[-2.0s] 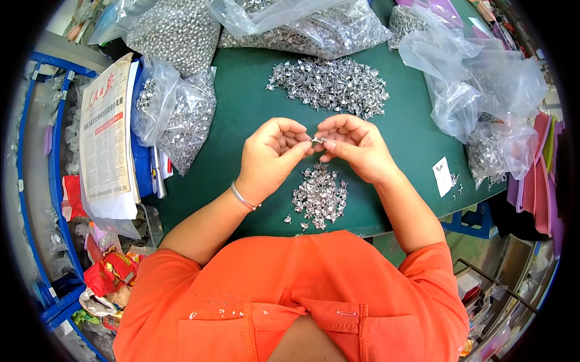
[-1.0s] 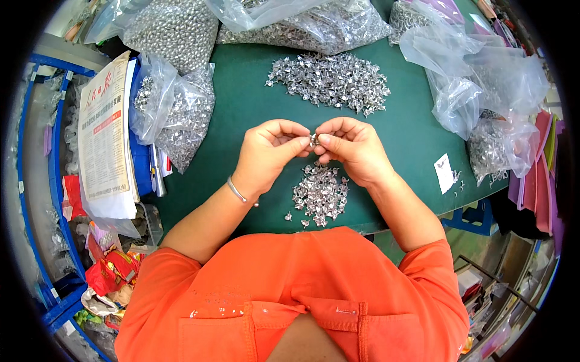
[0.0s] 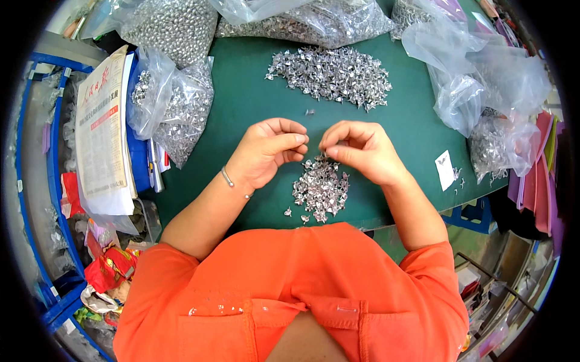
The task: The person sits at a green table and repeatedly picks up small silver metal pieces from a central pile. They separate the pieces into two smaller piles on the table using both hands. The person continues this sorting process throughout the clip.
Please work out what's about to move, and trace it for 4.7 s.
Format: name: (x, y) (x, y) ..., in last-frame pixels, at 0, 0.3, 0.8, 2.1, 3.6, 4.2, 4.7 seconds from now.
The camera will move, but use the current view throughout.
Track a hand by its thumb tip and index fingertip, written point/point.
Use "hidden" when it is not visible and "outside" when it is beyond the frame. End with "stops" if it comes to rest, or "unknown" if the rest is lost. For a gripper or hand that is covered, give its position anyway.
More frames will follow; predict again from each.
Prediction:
small silver metal piece: hidden hidden hidden (305, 121) (322, 140) hidden hidden
small silver metal piece: hidden hidden hidden hidden (325, 120) (325, 128) (325, 134)
left hand: (299, 137)/(302, 131) (285, 131)/(289, 116) (278, 98)/(282, 80) (292, 128)/(294, 119) (310, 168)/(311, 152) (277, 137)/(285, 129) (260, 135)/(266, 128)
right hand: (330, 151)/(325, 142) (324, 155)/(313, 130) (326, 119)/(309, 101) (317, 119)/(309, 115) (326, 149)/(326, 143) (332, 118)/(327, 113) (335, 144)/(333, 138)

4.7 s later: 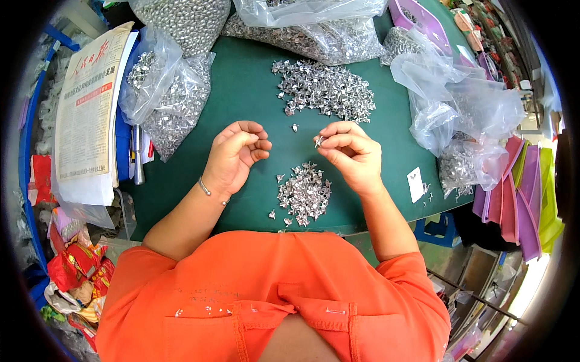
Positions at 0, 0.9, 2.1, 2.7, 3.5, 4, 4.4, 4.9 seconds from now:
handful of small silver metal pieces: (264, 141) (250, 144) (248, 143) (253, 147) stops
small silver metal piece: hidden hidden (302, 135) (304, 136) (306, 136) (316, 166) hidden hidden
small silver metal piece: hidden hidden (312, 119) (312, 119) (312, 119) (312, 119) (312, 123) (315, 173)
left hand: (252, 136)/(259, 129) (252, 126)/(267, 133) (249, 124)/(260, 129) (257, 128)/(271, 132) stops
right hand: (323, 151)/(324, 145) (302, 125)/(302, 118) (330, 119)/(320, 109) (312, 138)/(314, 133) (312, 139)/(313, 132) (322, 168)/(325, 162) (314, 128)/(316, 120) (322, 174)/(324, 170)

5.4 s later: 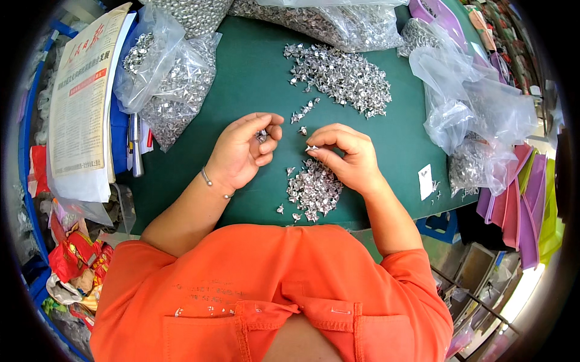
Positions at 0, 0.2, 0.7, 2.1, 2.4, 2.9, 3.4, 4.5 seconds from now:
small silver metal piece: (311, 148) (316, 171) hidden hidden hidden hidden hidden hidden
small silver metal piece: (303, 131) (303, 131) (316, 141) hidden hidden hidden hidden hidden
small silver metal piece: hidden hidden hidden hidden hidden hidden (301, 108) (315, 115)
right hand: (314, 151)/(314, 143) (323, 168)/(321, 160) (312, 146)/(320, 134) (304, 129)/(307, 121) (313, 142)/(321, 132) (305, 116)/(306, 110) (320, 137)/(327, 108) (323, 115)/(316, 109)

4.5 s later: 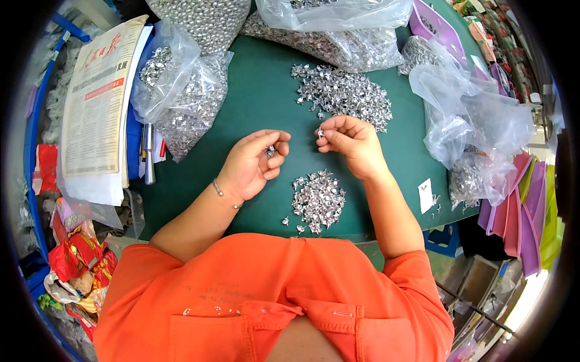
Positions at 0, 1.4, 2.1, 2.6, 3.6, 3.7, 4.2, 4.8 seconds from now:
small silver metal piece: hidden hidden hidden (335, 146) (342, 159) (342, 162) hidden hidden
right hand: (327, 132)/(321, 127) (336, 145)/(331, 137) (334, 156)/(333, 151) (350, 138)/(349, 135) (345, 163)/(344, 156) (343, 173)/(344, 168) (327, 150)/(325, 140) (343, 155)/(342, 141)

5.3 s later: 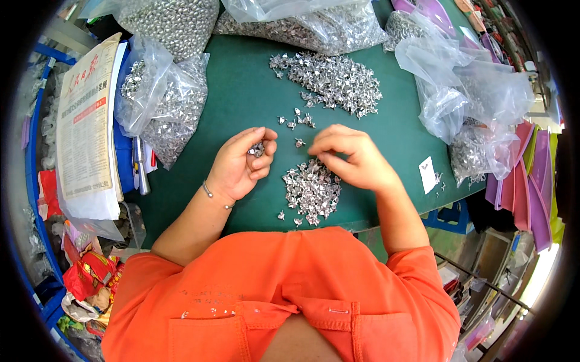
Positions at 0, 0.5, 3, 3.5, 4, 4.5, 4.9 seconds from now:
small silver metal piece: hidden hidden (299, 118) (312, 127) hidden hidden hidden
small silver metal piece: hidden (292, 124) (292, 124) (292, 124) (292, 124) (309, 130) (319, 129)
right hand: (327, 151)/(316, 144) (319, 127)/(321, 119) (332, 150)/(322, 148) (317, 125)/(313, 124) (321, 145)/(319, 144) (314, 126)/(304, 121) (326, 125)/(316, 123)

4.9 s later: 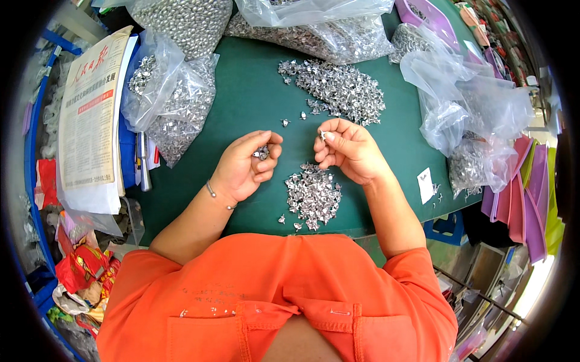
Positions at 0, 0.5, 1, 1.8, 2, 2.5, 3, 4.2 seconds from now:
small silver metal piece: (285, 122) (285, 122) (309, 135) hidden hidden hidden hidden hidden
small silver metal piece: (303, 115) (303, 115) (303, 115) (313, 125) (317, 134) (323, 154) hidden hidden
right hand: (329, 132)/(320, 130) (291, 128)/(287, 120) (313, 140)/(314, 114) (316, 128)/(314, 120) (323, 132)/(316, 127) (332, 153)/(328, 152) (319, 153)/(313, 150) (328, 162)/(322, 150)

